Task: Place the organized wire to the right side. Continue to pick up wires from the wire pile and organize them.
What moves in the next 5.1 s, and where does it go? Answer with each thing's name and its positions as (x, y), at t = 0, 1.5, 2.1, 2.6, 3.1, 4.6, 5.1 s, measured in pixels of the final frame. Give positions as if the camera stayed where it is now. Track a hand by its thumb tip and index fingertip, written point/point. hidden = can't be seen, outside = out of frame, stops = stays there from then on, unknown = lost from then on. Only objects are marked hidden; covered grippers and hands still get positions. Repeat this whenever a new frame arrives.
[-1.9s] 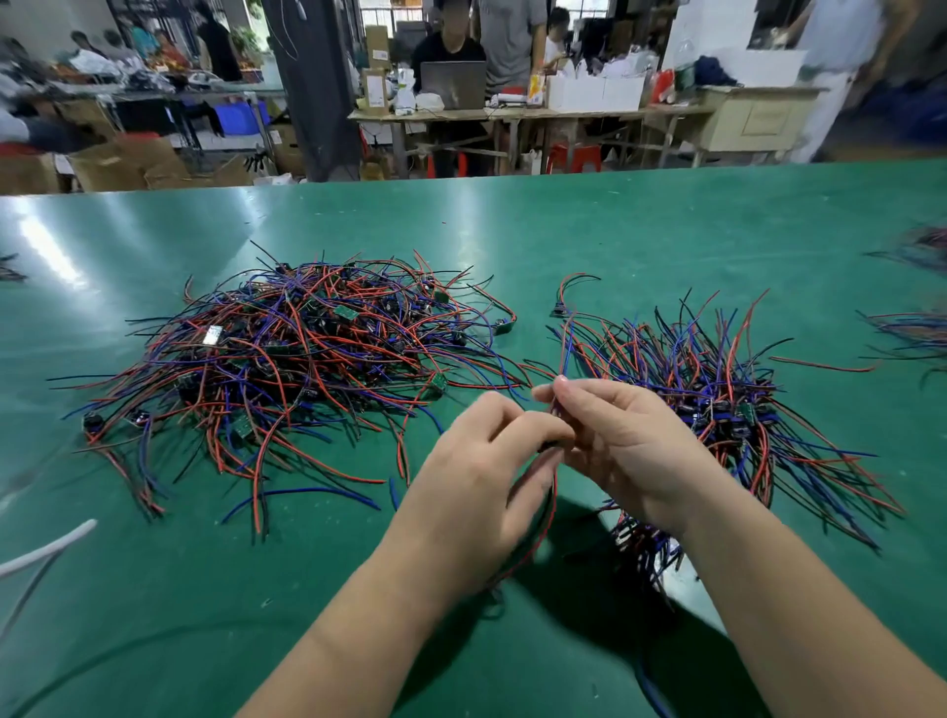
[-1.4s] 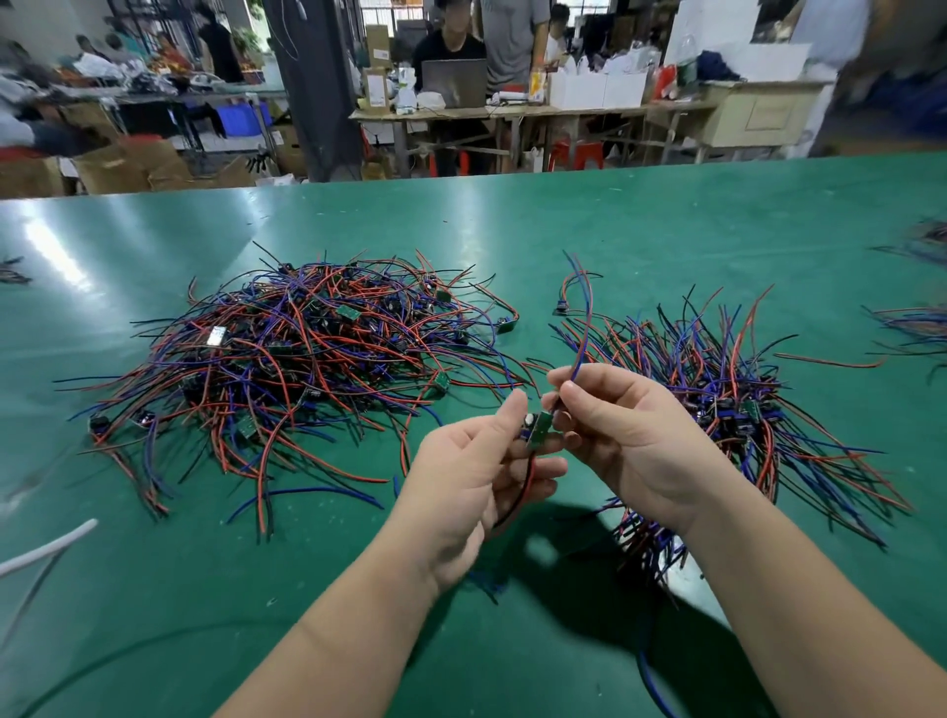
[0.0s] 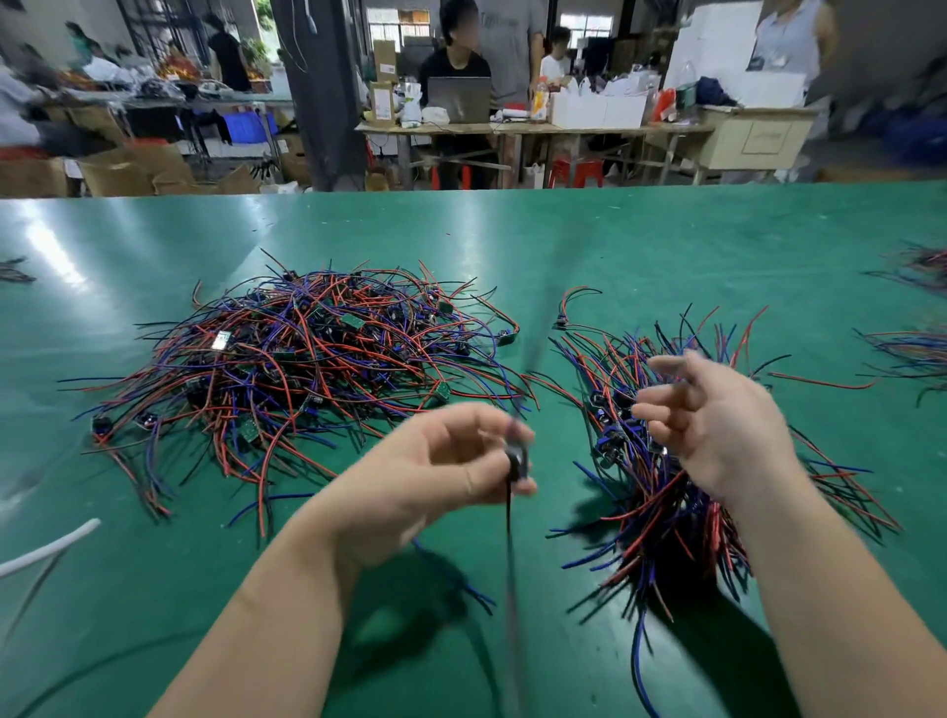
small circuit module with red, black and blue wires: (515, 462) (560, 558) (505, 461) (670, 355) hidden hidden hidden
small circuit module with red, black and blue wires: hidden hidden hidden hidden hidden (441, 379) (509, 481)
left hand: (516, 466)/(534, 446) (578, 547)/(568, 543) (512, 442)/(511, 451) (430, 450)/(427, 423) (404, 445)/(415, 423) (414, 364)/(457, 349) (532, 482)/(508, 388)
right hand: (675, 359)/(649, 367) (610, 379)/(604, 381) (514, 451)/(516, 415) (653, 368)/(650, 341) (631, 387)/(622, 366) (546, 412)/(527, 430) (496, 468)/(497, 477)

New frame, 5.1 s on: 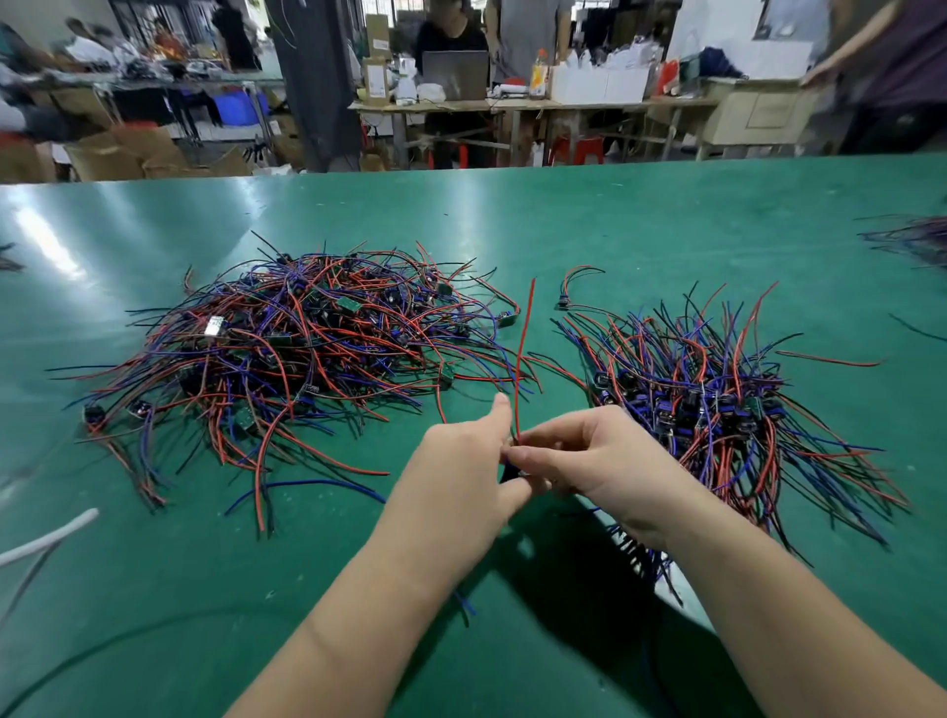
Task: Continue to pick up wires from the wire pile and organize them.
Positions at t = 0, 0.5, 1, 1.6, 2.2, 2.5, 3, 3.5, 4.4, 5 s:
small circuit module with red, black and blue wires: (512, 465) (521, 447) (510, 426) (499, 455) (502, 394) (514, 408) (527, 408) (663, 365) (570, 459) (549, 526)
left hand: (536, 465)/(509, 369) (545, 453)/(531, 354) (535, 431)/(512, 362) (522, 450)/(513, 430) (489, 375)/(515, 379) (504, 382)/(531, 396) (515, 395)/(544, 407) (577, 424)/(523, 298) (589, 448)/(594, 464) (583, 515)/(555, 511)
right hand: (498, 451)/(499, 461) (524, 428)/(509, 440) (555, 393)/(544, 394) (639, 341)/(629, 349) (542, 416)/(548, 387) (520, 441)/(515, 389) (518, 419)/(527, 385) (662, 337)/(644, 335) (570, 415)/(556, 416) (690, 331)/(669, 332)

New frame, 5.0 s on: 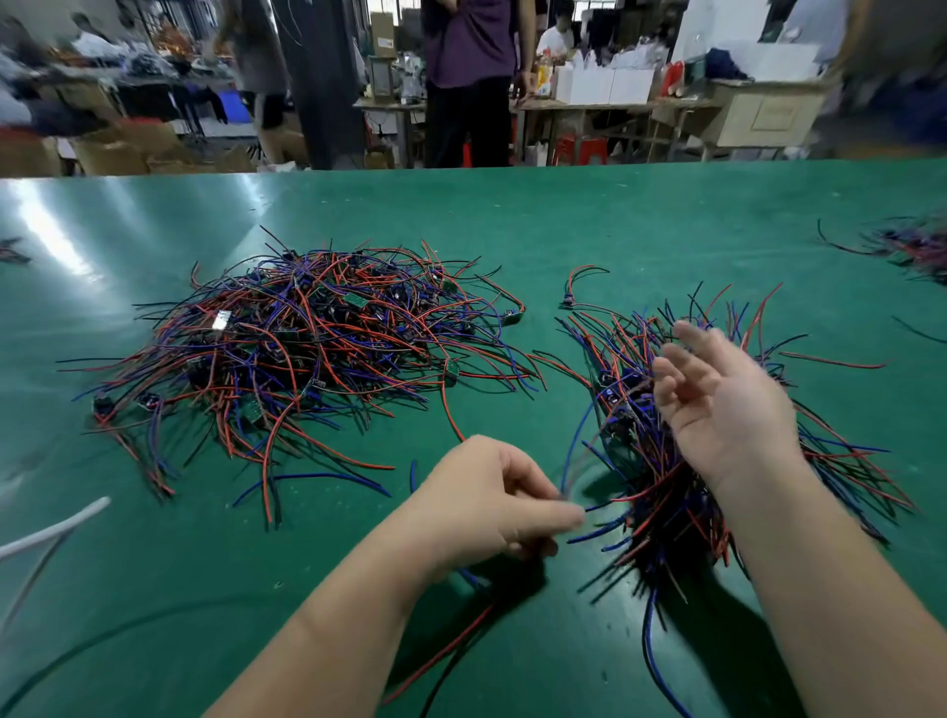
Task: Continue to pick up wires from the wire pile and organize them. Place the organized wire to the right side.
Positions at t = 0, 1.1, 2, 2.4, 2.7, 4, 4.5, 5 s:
small circuit module with red, black and blue wires: (553, 521) (721, 382) (725, 394) hidden hidden hidden hidden hidden
small circuit module with red, black and blue wires: hidden hidden hidden hidden (375, 354) (456, 364) (511, 458) (551, 437)
left hand: (587, 510)/(560, 506) (439, 418)/(426, 385) (400, 421)/(376, 391) (405, 403)/(374, 379) (375, 349)/(368, 333) (447, 343)/(479, 333) (541, 474)/(516, 365) (549, 425)/(550, 437)
right hand: (694, 331)/(674, 331) (718, 376)/(711, 367) (732, 389)/(725, 380) (689, 363)/(682, 347) (628, 370)/(614, 360) (537, 445)/(500, 456) (512, 453)/(495, 466) (550, 414)/(547, 411)

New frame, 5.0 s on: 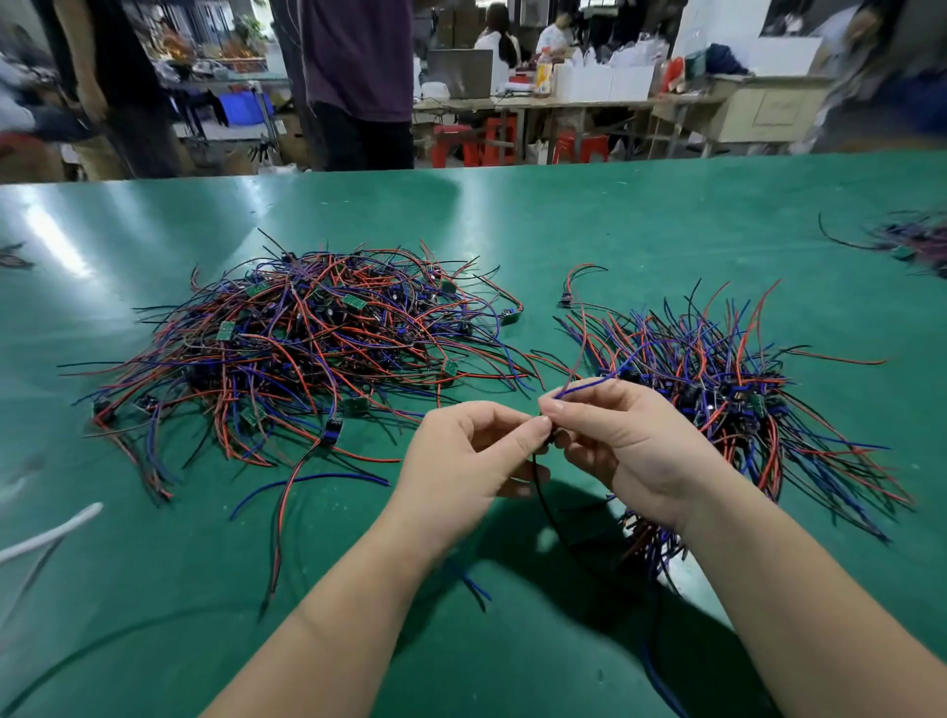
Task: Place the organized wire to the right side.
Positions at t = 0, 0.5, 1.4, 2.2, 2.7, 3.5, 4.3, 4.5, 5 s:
small circuit module with red, black and blue wires: (547, 435) (572, 486) (533, 413) (588, 357) (549, 448) (546, 511) (535, 419) (637, 336) (682, 357)
left hand: (545, 424)/(547, 435) (581, 478)/(570, 492) (536, 411)/(547, 400) (547, 435)/(560, 385) (559, 433)/(562, 443) (572, 522)/(540, 501) (501, 381)/(541, 421) (488, 392)/(500, 403) (417, 425)/(418, 423)
right hand: (546, 413)/(543, 410) (649, 337)/(653, 339) (580, 390)/(585, 379) (598, 350)/(569, 329) (546, 407)/(544, 404) (620, 364)/(628, 359) (521, 435)/(521, 411) (626, 352)/(633, 318) (683, 358)/(675, 349)

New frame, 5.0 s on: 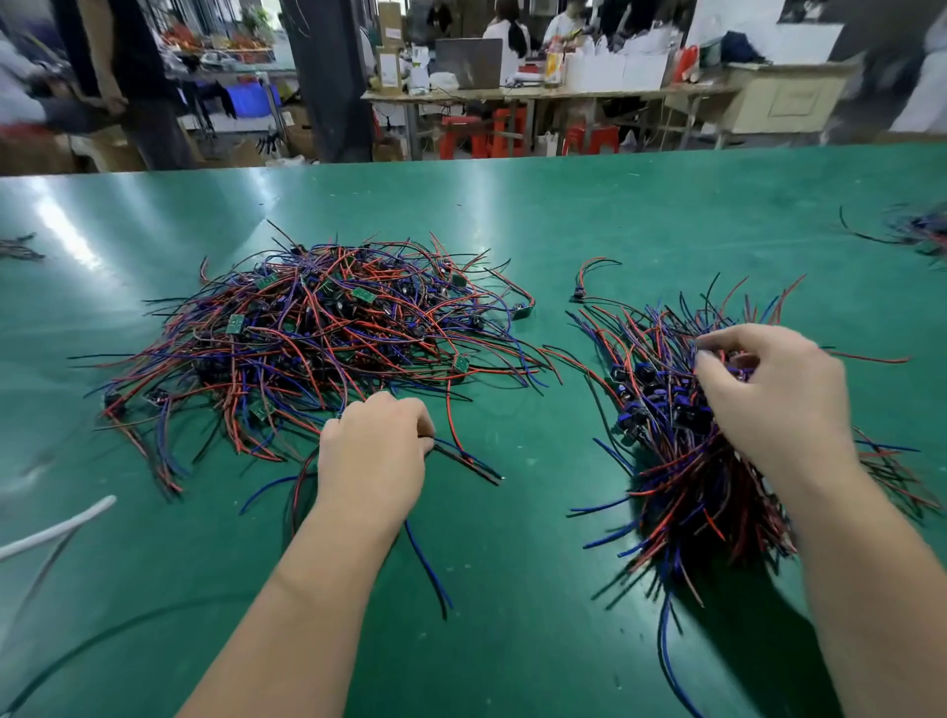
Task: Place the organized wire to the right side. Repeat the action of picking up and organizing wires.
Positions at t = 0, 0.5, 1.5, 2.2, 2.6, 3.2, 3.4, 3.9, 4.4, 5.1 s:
small circuit module with red, black and blue wires: (426, 441) (540, 390) (657, 339) (566, 443) (582, 478) (594, 466) (623, 529) (584, 473) (542, 380) (648, 360)
left hand: (428, 421)/(429, 420) (599, 446)/(614, 442) (491, 397)/(536, 390) (582, 458)/(577, 468) (603, 497)/(592, 499) (613, 493)/(599, 496) (636, 557)/(618, 555) (580, 470)/(614, 456) (569, 398)/(529, 380) (543, 387)/(534, 348)
right hand: (703, 356)/(694, 346) (548, 439)/(523, 366) (669, 333)/(633, 299) (557, 416)/(538, 412) (596, 389)/(591, 383) (571, 429)/(559, 455) (625, 376)/(609, 385) (710, 340)/(698, 331) (550, 441)/(558, 396) (634, 340)/(618, 342)

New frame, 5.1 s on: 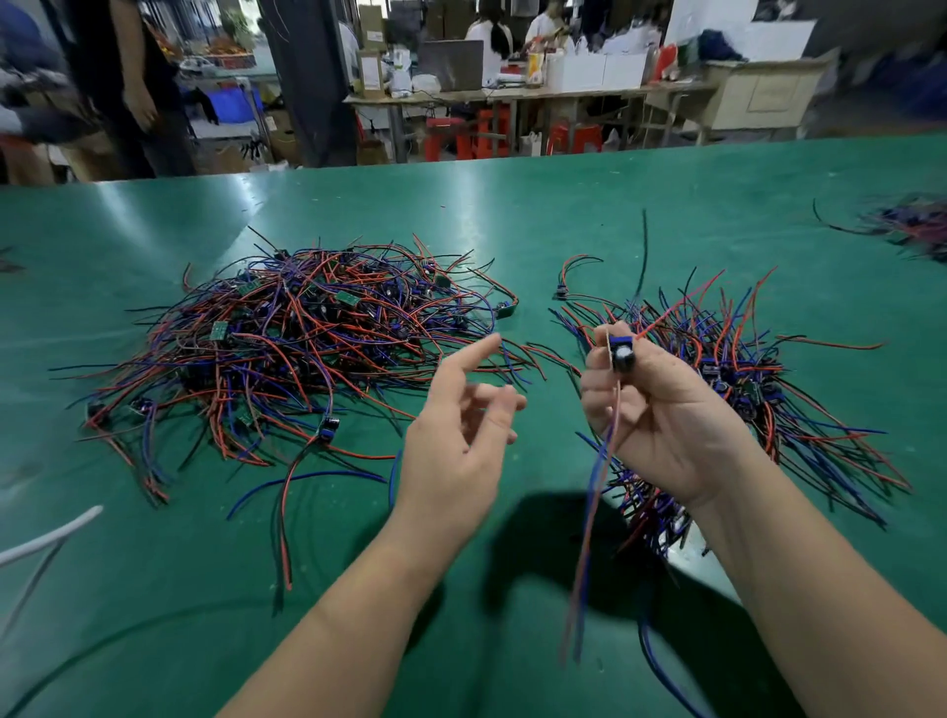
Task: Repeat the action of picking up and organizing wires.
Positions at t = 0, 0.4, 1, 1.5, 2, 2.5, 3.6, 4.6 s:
small circuit module with red, black and blue wires: (621, 352) (545, 432) (559, 469) (532, 405) (713, 360) hidden hidden hidden
small circuit module with red, black and blue wires: (327, 429) (327, 429) (327, 429) (327, 429) (332, 427) (493, 386) (544, 418) (494, 375)
left hand: (521, 383)/(511, 344) (550, 427)/(546, 428) (572, 478)/(548, 461) (511, 386)/(513, 418) (349, 415)/(348, 404) (523, 394)/(486, 318) (546, 434)/(517, 389) (532, 387)/(490, 377)
right hand: (607, 333)/(593, 336) (545, 404)/(556, 412) (639, 328)/(640, 335) (512, 422)/(517, 400) (686, 361)/(704, 335) (543, 379)/(518, 377) (528, 388)/(531, 394) (521, 438)/(507, 401)

